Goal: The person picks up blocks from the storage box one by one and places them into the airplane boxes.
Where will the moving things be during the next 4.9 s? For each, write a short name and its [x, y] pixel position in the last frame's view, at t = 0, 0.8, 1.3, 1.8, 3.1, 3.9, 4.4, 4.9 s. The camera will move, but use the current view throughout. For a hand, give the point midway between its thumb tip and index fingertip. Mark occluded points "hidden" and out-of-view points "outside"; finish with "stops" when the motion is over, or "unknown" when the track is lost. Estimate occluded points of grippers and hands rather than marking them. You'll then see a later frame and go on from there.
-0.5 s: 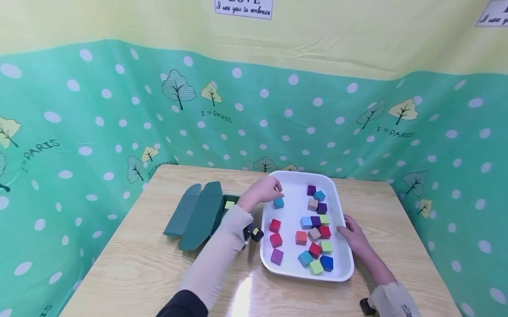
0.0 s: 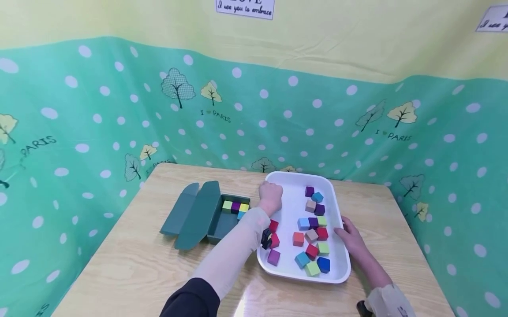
teal block: [279, 199] [283, 192] [281, 185] [257, 180] [232, 211] [233, 215] stops
left hand: [275, 200] [280, 196] [279, 188] [256, 184] [230, 214] stops

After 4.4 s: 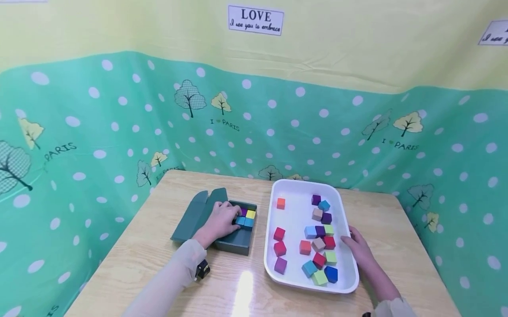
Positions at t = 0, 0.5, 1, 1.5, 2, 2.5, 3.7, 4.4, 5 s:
beige block: [317, 214] [317, 214] [317, 214] [317, 214] [317, 213] [318, 212] [244, 201] [230, 212] [230, 217]
left hand: [237, 223] [237, 224] [263, 208] [317, 203] [317, 214] [316, 216] [243, 205] [228, 216] [226, 218]

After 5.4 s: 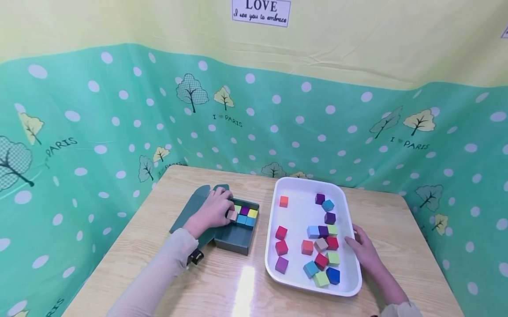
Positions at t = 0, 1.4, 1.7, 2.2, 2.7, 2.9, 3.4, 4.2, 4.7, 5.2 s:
dark violet block: [330, 217] [330, 217] [330, 217] [330, 217] [330, 217] [330, 217] [330, 218] [313, 210] [266, 209] [248, 217]
left hand: [228, 217] [229, 221] [232, 220] [282, 209] [326, 217] [327, 217] [328, 219] [312, 213] [265, 213] [245, 219]

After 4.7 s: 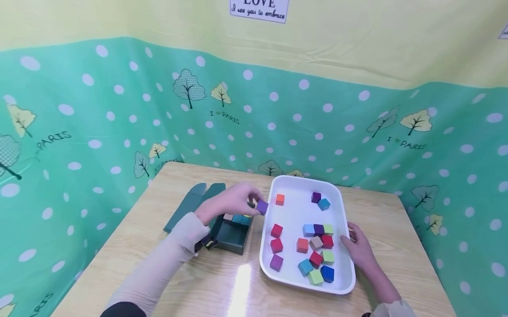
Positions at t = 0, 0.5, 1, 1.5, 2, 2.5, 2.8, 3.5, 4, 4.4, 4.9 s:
dark violet block: [262, 207] [244, 215] [243, 224] [243, 227] [245, 228] [246, 229] [246, 228] [243, 232] stops
left hand: [260, 211] [240, 217] [238, 226] [239, 230] [241, 231] [241, 232] [240, 232] [240, 233] [299, 225] [311, 226] [307, 232]

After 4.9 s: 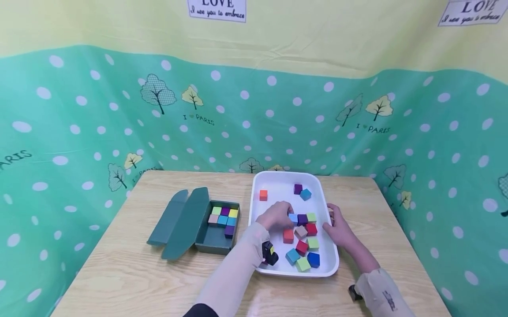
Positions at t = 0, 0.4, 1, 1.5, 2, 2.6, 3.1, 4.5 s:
light blue block: [293, 218] [293, 213] [257, 186] [215, 200] [218, 216] [221, 224] [219, 227] [221, 229]
left hand: [291, 223] [291, 218] [255, 191] [213, 204] [216, 220] [218, 228] [217, 230] [219, 232]

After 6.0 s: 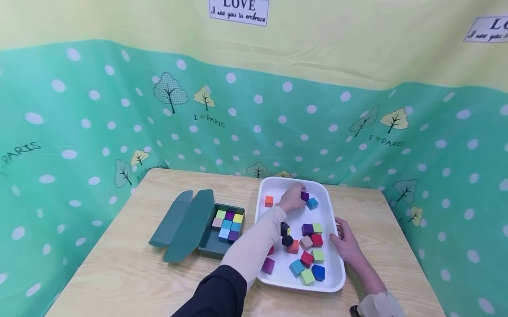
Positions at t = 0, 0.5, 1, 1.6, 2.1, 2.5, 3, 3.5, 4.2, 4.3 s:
purple block: [305, 196] [300, 197] [292, 197] [245, 200] [216, 215] [216, 220] [214, 226] [214, 228] stops
left hand: [302, 196] [299, 201] [293, 201] [246, 203] [215, 218] [213, 224] [212, 230] [211, 231] [212, 235] [212, 235]

